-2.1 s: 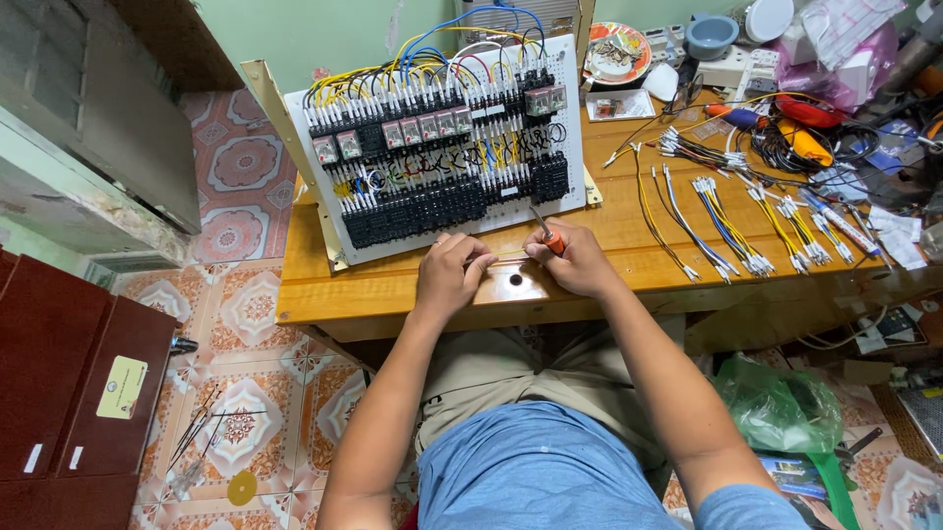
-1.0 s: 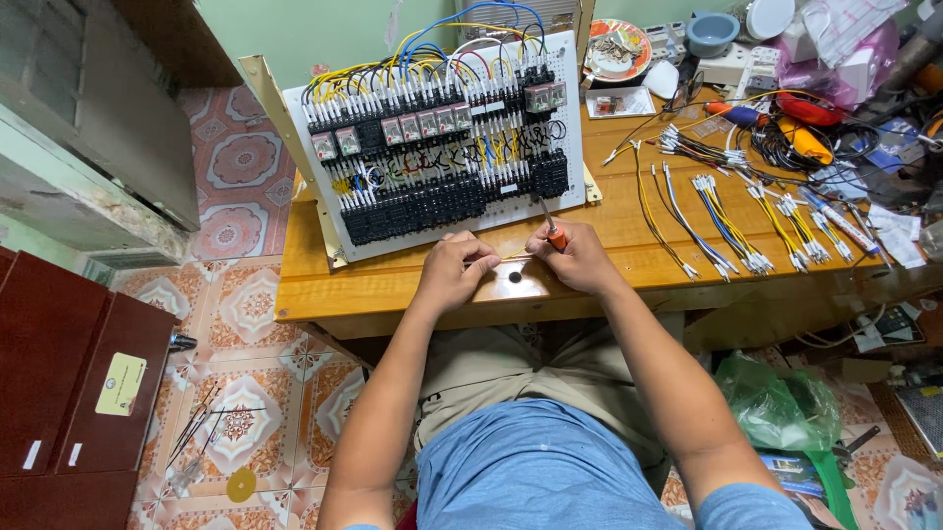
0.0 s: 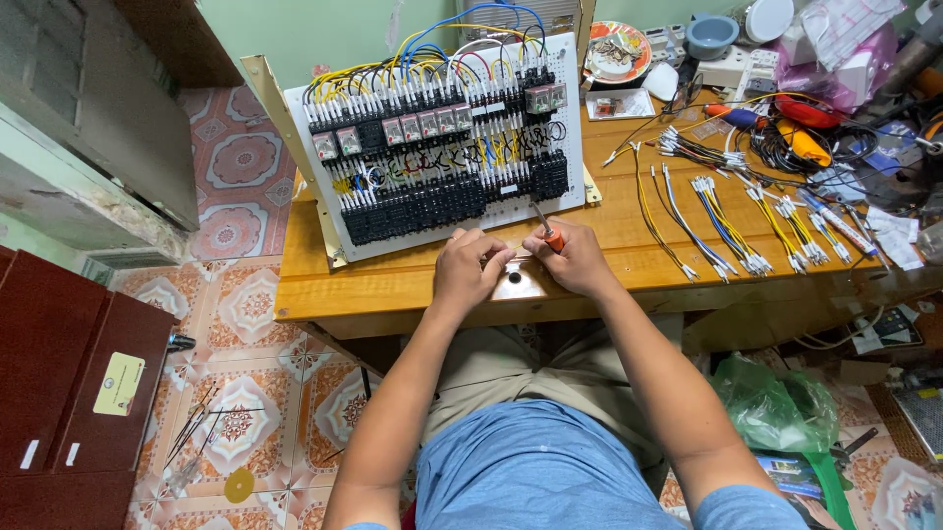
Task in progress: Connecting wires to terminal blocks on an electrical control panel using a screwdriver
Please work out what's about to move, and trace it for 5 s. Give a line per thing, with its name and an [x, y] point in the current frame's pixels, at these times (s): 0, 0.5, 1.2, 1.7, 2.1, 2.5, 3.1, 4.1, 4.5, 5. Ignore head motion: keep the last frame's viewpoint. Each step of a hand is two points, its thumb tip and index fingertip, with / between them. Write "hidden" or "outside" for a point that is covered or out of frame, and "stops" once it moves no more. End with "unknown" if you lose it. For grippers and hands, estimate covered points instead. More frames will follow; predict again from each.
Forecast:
orange and blue screwdriver: [554, 240] [559, 239] [564, 236] [574, 230] [570, 231] [570, 231] [555, 243] [553, 249] stops
short yellow wire: [522, 256] [519, 257] [517, 248] [518, 239] [514, 237] [514, 238] [509, 256] stops
left hand: [510, 253]/[504, 253] [506, 253]/[500, 254] [504, 249]/[492, 254] [503, 250]/[493, 250] [493, 239]/[485, 243] [492, 239]/[485, 242] [493, 246]/[486, 247] [497, 250]/[492, 247] stops
right hand: [527, 240]/[533, 250] [530, 240]/[533, 247] [533, 234]/[538, 241] [544, 226]/[545, 234] [541, 226]/[543, 233] [540, 228]/[541, 234] [523, 250]/[531, 252] [523, 256]/[532, 263] stops

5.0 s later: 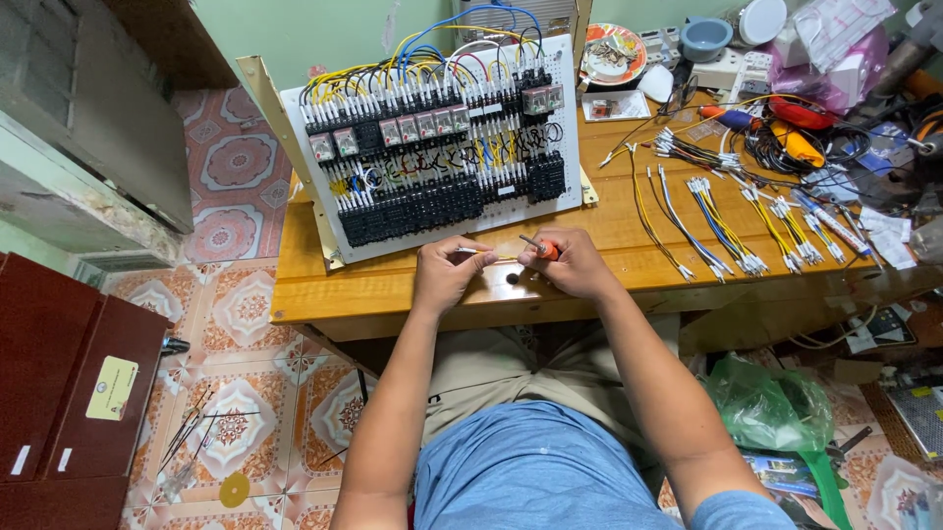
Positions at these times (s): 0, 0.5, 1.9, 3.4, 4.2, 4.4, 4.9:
orange and blue screwdriver: [547, 249] [546, 250] [560, 261] [744, 133] [710, 157] [662, 170] [552, 176]
left hand: [496, 255]/[490, 247] [494, 255]/[488, 247] [506, 267]/[499, 250] [495, 245]/[492, 241] [390, 187]/[385, 186] [373, 181]/[376, 174] [372, 180]/[368, 170]
right hand: [518, 260]/[530, 266] [518, 262]/[529, 267] [549, 271]/[551, 273] [735, 150]/[733, 144] [728, 173]/[739, 154] [686, 190]/[684, 162] [575, 188]/[570, 176]

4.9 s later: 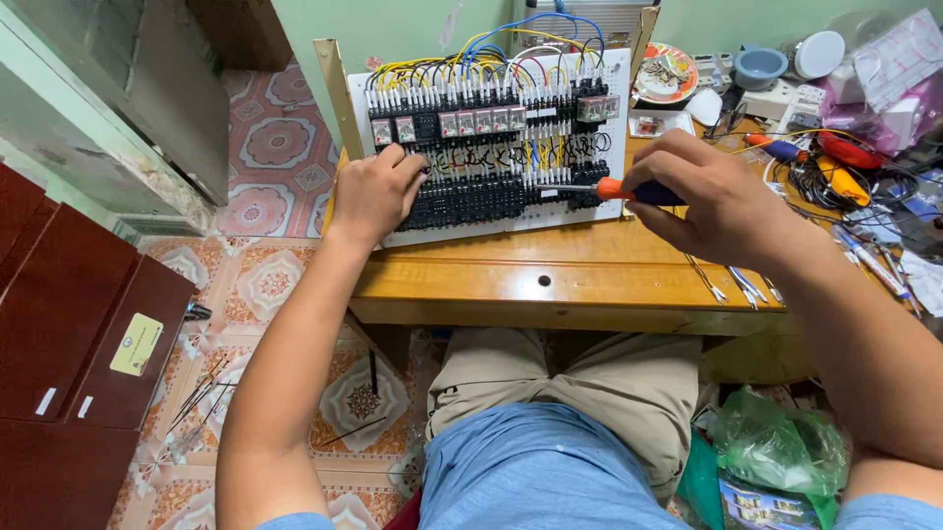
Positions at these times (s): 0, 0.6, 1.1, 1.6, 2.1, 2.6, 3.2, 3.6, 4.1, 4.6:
orange and blue screwdriver: [609, 188] [504, 156] [430, 145] hidden hidden hidden hidden hidden hidden hidden
left hand: [423, 174]/[420, 165] [414, 163]/[403, 166] [400, 177]/[402, 175] [407, 171]/[401, 172] [418, 181]/[410, 179] [403, 216]/[394, 212] [391, 234]/[381, 226] [411, 199]/[400, 187] [414, 174]/[402, 159] [400, 167]/[392, 153]
right hand: [630, 203]/[627, 190] [508, 166]/[517, 148] [434, 153]/[436, 140] [413, 153]/[421, 157] [388, 167]/[370, 163] [381, 154]/[359, 152] [366, 159]/[362, 153] [379, 145]/[364, 135] [381, 138]/[364, 127] [378, 143]/[370, 135]

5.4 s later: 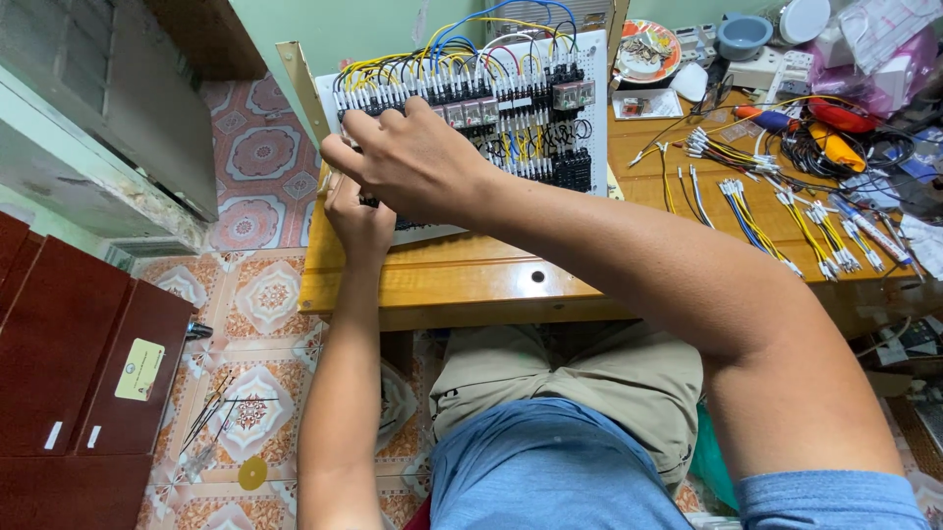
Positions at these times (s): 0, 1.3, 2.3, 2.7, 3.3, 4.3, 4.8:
left hand: [386, 160]/[377, 189] [393, 175]/[388, 171] [393, 177]/[387, 170] [385, 165]/[373, 157] [368, 208]/[359, 197] [372, 211]/[367, 204] [371, 215]/[370, 210]
right hand: [364, 174]/[348, 144] [397, 204]/[402, 187] [369, 243]/[359, 237] [374, 236]/[360, 228] [387, 222]/[382, 222] [388, 219]/[376, 218] [386, 231]/[366, 226]

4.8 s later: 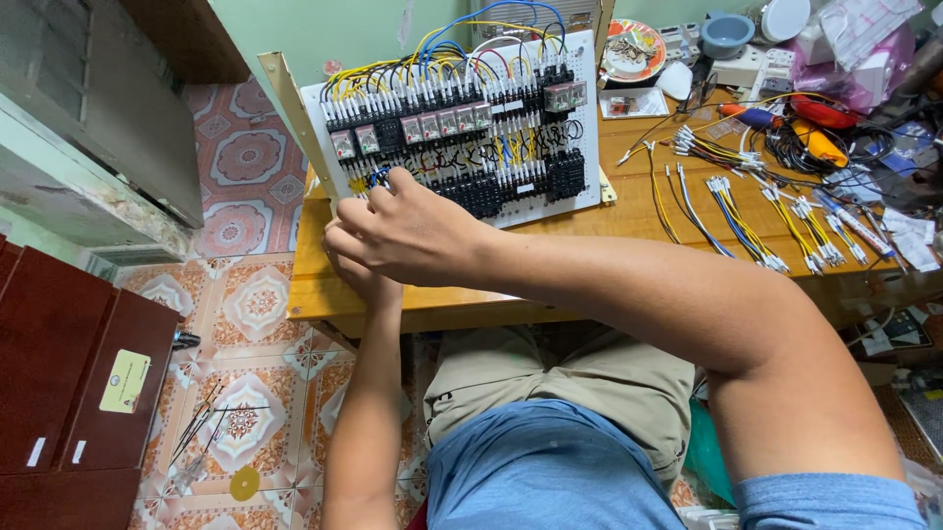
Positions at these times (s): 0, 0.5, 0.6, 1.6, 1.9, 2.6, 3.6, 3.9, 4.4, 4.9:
orange and blue screwdriver: hidden hidden hidden hidden hidden [587, 227] [591, 247] [584, 247] [575, 254] [577, 254]
short white wire: hidden hidden hidden [359, 215] [364, 215] [465, 224] [561, 255] [545, 254] stops
left hand: [359, 218]/[358, 213] [357, 219]/[359, 217] [358, 220]/[360, 217] [352, 223]/[363, 225] [357, 220]/[367, 228] [457, 226]/[456, 230] [546, 263]/[542, 268] [529, 257]/[521, 259] [522, 255]/[512, 252] [531, 249]/[529, 246]
right hand: [374, 235]/[354, 230] [388, 227]/[378, 230] [383, 230]/[362, 226] [385, 234]/[383, 237] [380, 246]/[381, 237] [562, 238]/[561, 218] [567, 259]/[566, 260] [559, 255]/[555, 257] [543, 276]/[548, 267] [546, 278]/[553, 268]

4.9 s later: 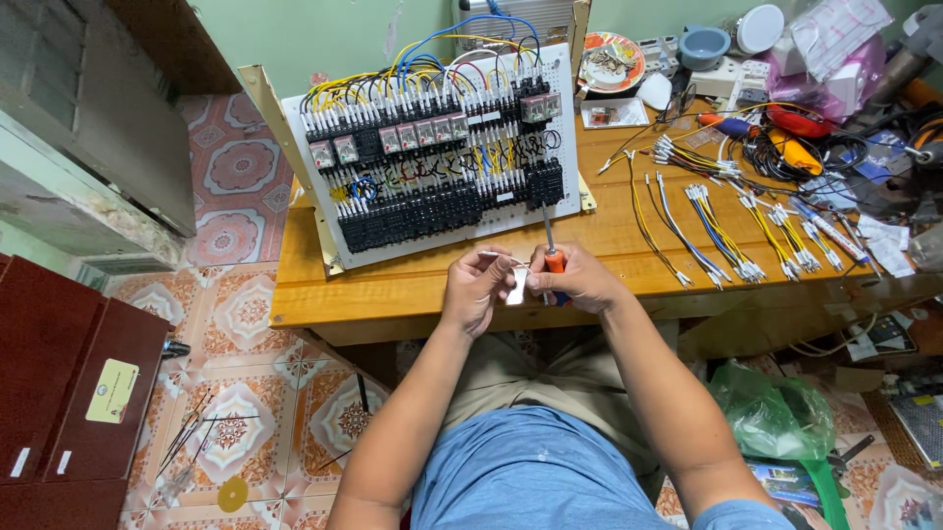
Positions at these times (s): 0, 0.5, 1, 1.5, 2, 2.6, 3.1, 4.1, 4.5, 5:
short white wire: [517, 264] [513, 265] [511, 264] [508, 264] [508, 260] [505, 254] [503, 256] [498, 255] stops
left hand: [509, 255]/[508, 253] [500, 251]/[499, 256] [505, 245]/[500, 247] [503, 248]/[498, 247] [505, 248]/[501, 247] [508, 251]/[503, 250] [504, 253]/[500, 250] [492, 243]/[490, 244] stops
right hand: [524, 284]/[531, 274] [527, 276]/[532, 275] [521, 282]/[526, 279] [519, 278]/[525, 278] [519, 275]/[525, 274] [517, 272]/[522, 269] [517, 270]/[519, 266] [511, 270]/[515, 270] [513, 263]/[518, 263] [513, 262]/[516, 263]

